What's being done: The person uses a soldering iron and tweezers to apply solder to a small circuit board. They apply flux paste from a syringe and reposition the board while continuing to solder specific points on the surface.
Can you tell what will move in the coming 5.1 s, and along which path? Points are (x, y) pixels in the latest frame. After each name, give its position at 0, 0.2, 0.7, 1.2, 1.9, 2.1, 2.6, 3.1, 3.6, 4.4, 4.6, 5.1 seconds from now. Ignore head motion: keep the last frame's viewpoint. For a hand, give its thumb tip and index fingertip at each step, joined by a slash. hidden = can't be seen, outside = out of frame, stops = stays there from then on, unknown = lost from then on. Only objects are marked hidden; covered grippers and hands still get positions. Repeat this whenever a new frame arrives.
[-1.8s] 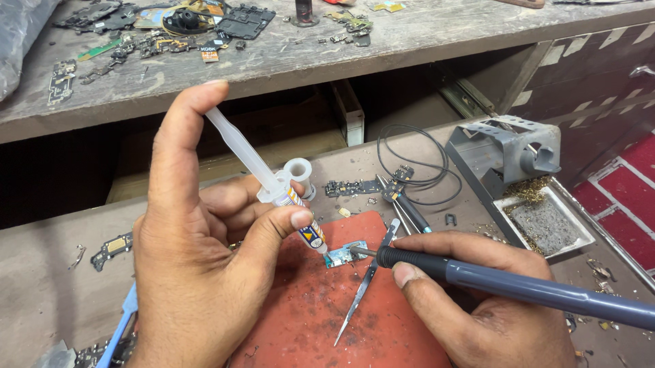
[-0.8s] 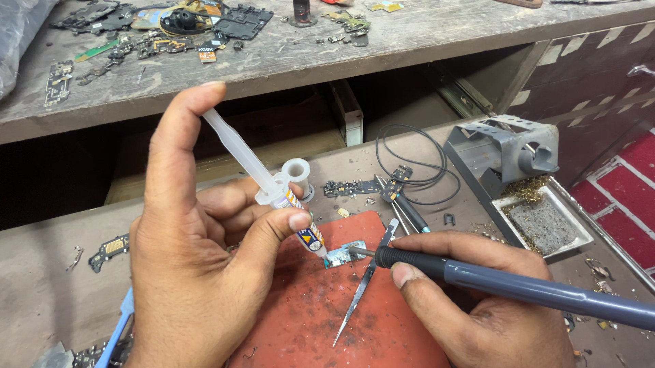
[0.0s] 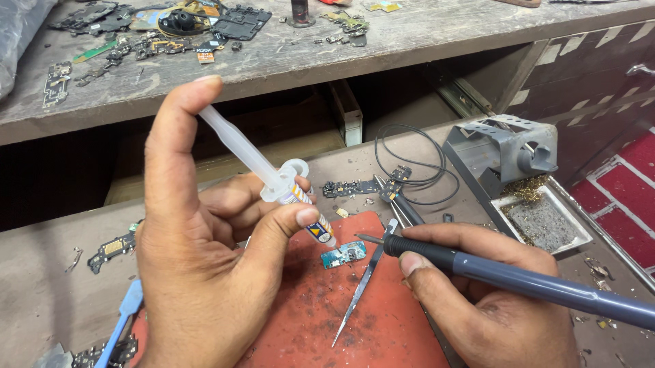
flux paste syringe: (278, 184) (291, 186) (302, 184) (304, 185) (309, 188) (306, 188) (310, 190) (314, 194) (316, 196) (297, 188) (297, 188) (302, 190)
left hand: (298, 204)/(196, 88) (312, 205)/(210, 87) (318, 201)/(225, 85) (318, 205)/(229, 90) (323, 206)/(243, 89) (321, 204)/(233, 88) (327, 208)/(238, 91) (332, 213)/(252, 95) (336, 212)/(256, 93) (311, 205)/(225, 87) (311, 206)/(226, 90) (321, 209)/(232, 89)

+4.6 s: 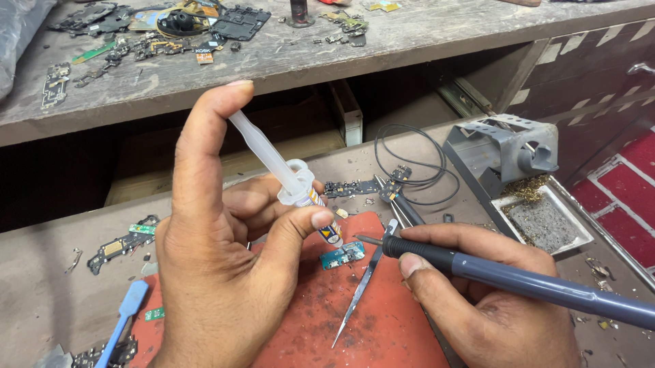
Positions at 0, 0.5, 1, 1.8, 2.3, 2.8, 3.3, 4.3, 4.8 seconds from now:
flux paste syringe: (296, 188) (301, 190) (302, 192) (293, 189) (291, 192) (289, 188) (295, 188) (282, 201) (287, 219)
left hand: (310, 206)/(225, 90) (321, 210)/(231, 89) (321, 209)/(233, 90) (313, 210)/(221, 88) (310, 211)/(220, 89) (306, 209)/(213, 86) (313, 208)/(226, 84) (291, 211)/(244, 231) (291, 231)/(280, 211)

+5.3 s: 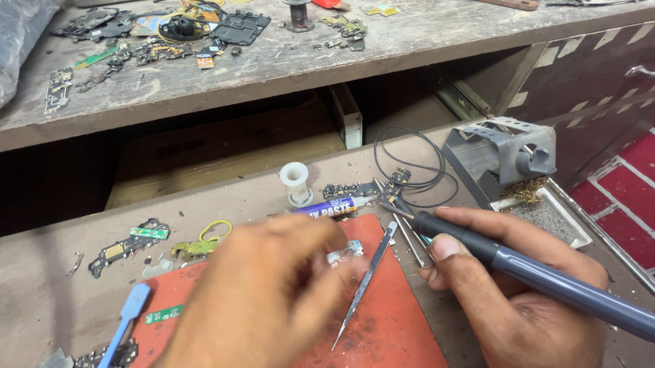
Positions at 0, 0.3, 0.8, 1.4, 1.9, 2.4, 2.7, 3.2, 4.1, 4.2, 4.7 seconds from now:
blue-grey soldering iron: (522, 268) (523, 270) (557, 262) (522, 261) (521, 264) (527, 239) (518, 262) (512, 268) (504, 281) stops
metal tweezers: (365, 281) (368, 279) (316, 208) (310, 213) (310, 216) (308, 214) stops
left hand: (351, 270)/(336, 250) (370, 300)/(353, 284) (319, 230)/(314, 218) (329, 228)/(324, 217) (327, 234)/(324, 227) (318, 232)/(319, 224) (317, 229)/(324, 221) (324, 233)/(328, 228) stops
right hand: (447, 247)/(443, 215) (443, 247)/(440, 215) (497, 220)/(488, 198) (445, 241)/(436, 225) (439, 242)/(431, 227) (459, 221)/(442, 234) (428, 248)/(425, 232) (422, 258)/(419, 242) (409, 272)/(409, 254) stops

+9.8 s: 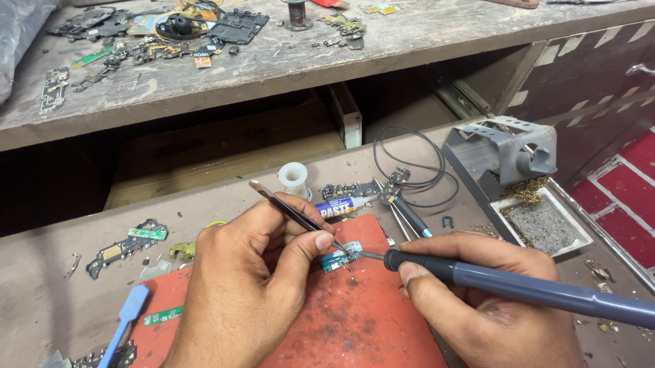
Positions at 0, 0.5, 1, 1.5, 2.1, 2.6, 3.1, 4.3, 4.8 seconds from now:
blue-grey soldering iron: (508, 284) (508, 283) (508, 284) (508, 285) (509, 281) (591, 270) outside outside outside
metal tweezers: (299, 217) (299, 216) (298, 217) (299, 217) (300, 218) (294, 220) (435, 163) (537, 128) (550, 125)
left hand: (317, 236)/(321, 229) (315, 234)/(319, 228) (314, 236)/(321, 228) (316, 237)/(320, 229) (316, 237)/(322, 230) (315, 238)/(315, 228) (444, 188)/(441, 179) (561, 142)/(554, 130) (569, 141)/(569, 125)
right hand: (410, 276)/(410, 257) (412, 277)/(412, 258) (412, 277)/(413, 259) (412, 278)/(411, 260) (415, 275)/(414, 258) (506, 245)/(489, 218) (600, 224)/(589, 214) (622, 201)/(629, 179) (631, 205)/(630, 190)

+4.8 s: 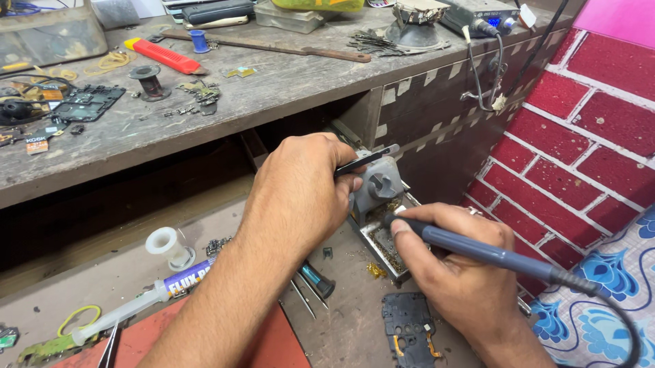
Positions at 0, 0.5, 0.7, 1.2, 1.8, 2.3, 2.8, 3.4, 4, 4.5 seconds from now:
blue-grey soldering iron: (471, 246) (468, 244) (477, 244) (483, 253) (473, 246) (474, 256) (490, 249) (486, 259) (544, 247) (474, 257)
metal tweezers: (340, 171) (340, 172) (339, 172) (341, 172) (341, 175) (340, 176) (345, 175) (345, 176) (341, 182) (154, 217)
left hand: (353, 182)/(354, 168) (354, 182)/(353, 169) (353, 182)/(350, 170) (355, 182)/(352, 171) (354, 184)/(357, 172) (353, 187)/(355, 170) (356, 186)/(360, 176) (359, 187)/(360, 176) (352, 184)/(366, 161) (181, 214)/(189, 192)
right hand: (400, 226)/(403, 213) (400, 225)/(401, 206) (405, 223)/(404, 212) (418, 222)/(422, 205) (400, 225)/(399, 207) (410, 223)/(414, 209) (417, 221)/(411, 216) (416, 227)/(417, 219) (498, 226)/(477, 226) (429, 244)/(403, 239)

